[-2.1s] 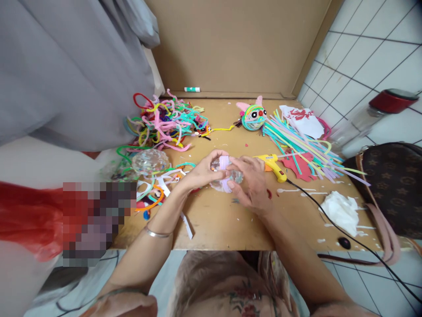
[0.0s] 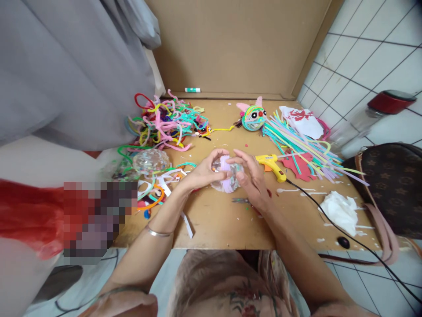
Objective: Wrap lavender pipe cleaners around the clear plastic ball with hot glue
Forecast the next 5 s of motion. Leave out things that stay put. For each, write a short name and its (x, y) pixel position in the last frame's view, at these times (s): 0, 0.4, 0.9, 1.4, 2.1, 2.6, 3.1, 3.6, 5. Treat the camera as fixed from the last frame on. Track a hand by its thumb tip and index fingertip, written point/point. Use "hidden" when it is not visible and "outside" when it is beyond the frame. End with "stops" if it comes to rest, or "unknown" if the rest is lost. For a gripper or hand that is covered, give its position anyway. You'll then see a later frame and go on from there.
left hand: (231, 174)/(228, 155) (229, 176)/(230, 152) (231, 175)/(230, 153) (230, 177)/(231, 153) (229, 176)/(231, 155) (231, 176)/(230, 153) (232, 176)/(231, 154) (233, 174)/(231, 152) (234, 172)/(230, 165)
right hand: (236, 173)/(233, 152) (233, 170)/(229, 150) (240, 174)/(232, 157) (234, 172)/(230, 151) (232, 171)/(227, 153) (239, 172)/(231, 158) (237, 170)/(232, 153) (241, 169)/(235, 155) (242, 176)/(237, 179)

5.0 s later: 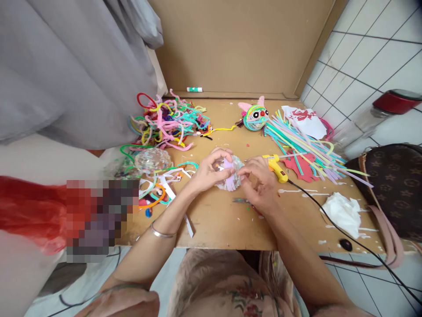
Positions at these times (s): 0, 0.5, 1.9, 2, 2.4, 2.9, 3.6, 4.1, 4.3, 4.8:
clear plastic ball with lavender band: (229, 173) (228, 172) (234, 173) (235, 173) (234, 168) (232, 169) (235, 165) (230, 167) (229, 168) (233, 173)
left hand: (235, 171)/(231, 164) (234, 171)/(231, 171) (239, 202)/(241, 172) (239, 202)/(240, 171) (237, 186)/(238, 162) (235, 179)/(233, 156) (240, 173)/(237, 153) (235, 177)/(231, 155) (235, 178)/(232, 157) (236, 184)/(238, 162)
right hand: (243, 176)/(238, 179) (241, 179)/(235, 184) (250, 168)/(246, 164) (250, 168)/(246, 164) (248, 166)/(245, 162) (253, 162)/(247, 159) (249, 165)/(242, 161) (251, 163)/(245, 159) (246, 166)/(241, 162) (238, 170)/(235, 166)

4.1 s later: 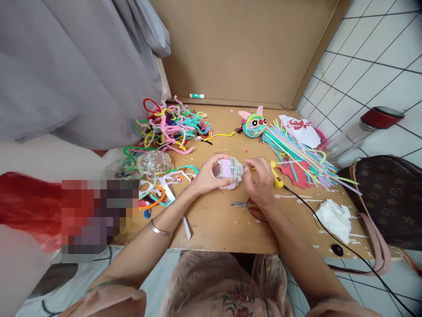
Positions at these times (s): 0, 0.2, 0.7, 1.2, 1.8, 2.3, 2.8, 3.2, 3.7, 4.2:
yellow hot glue gun: (275, 171) (275, 171) (275, 171) (275, 171) (275, 171) (266, 166) (269, 162) (276, 151) (265, 157) (262, 157)
left hand: (233, 181)/(230, 160) (233, 183)/(231, 162) (234, 188)/(236, 167) (235, 190)/(233, 163) (235, 189)/(234, 167) (230, 176)/(223, 158) (229, 176)/(222, 157) (230, 177)/(223, 157) (231, 177)/(224, 158) (231, 178)/(226, 159)
right hand: (249, 169)/(243, 164) (244, 171)/(239, 167) (237, 175)/(233, 171) (239, 174)/(234, 175) (238, 173)/(234, 172) (261, 166)/(272, 165) (265, 167)/(277, 165) (264, 158)/(277, 156) (260, 166)/(267, 165) (261, 166)/(267, 165)

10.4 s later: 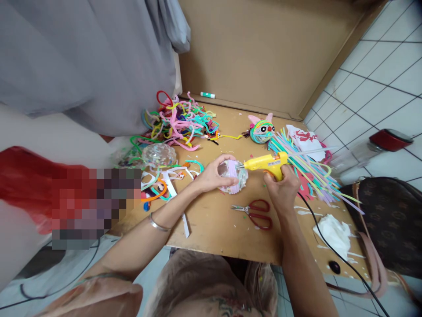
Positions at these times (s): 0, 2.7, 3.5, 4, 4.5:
yellow hot glue gun: (271, 164) (268, 176) stops
right hand: (269, 173)/(279, 179) (328, 189)/(327, 192) (341, 197)/(354, 199) (328, 191)/(337, 190) (356, 198)/(355, 189)

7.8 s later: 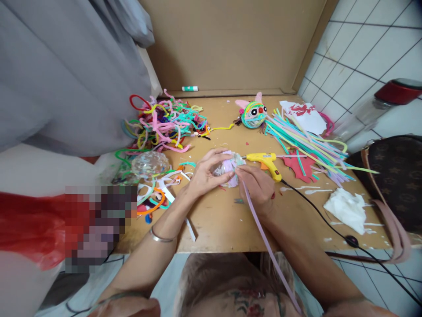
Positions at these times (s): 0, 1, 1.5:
left hand: (232, 173)/(233, 159) (232, 176)/(234, 159) (234, 182)/(235, 159)

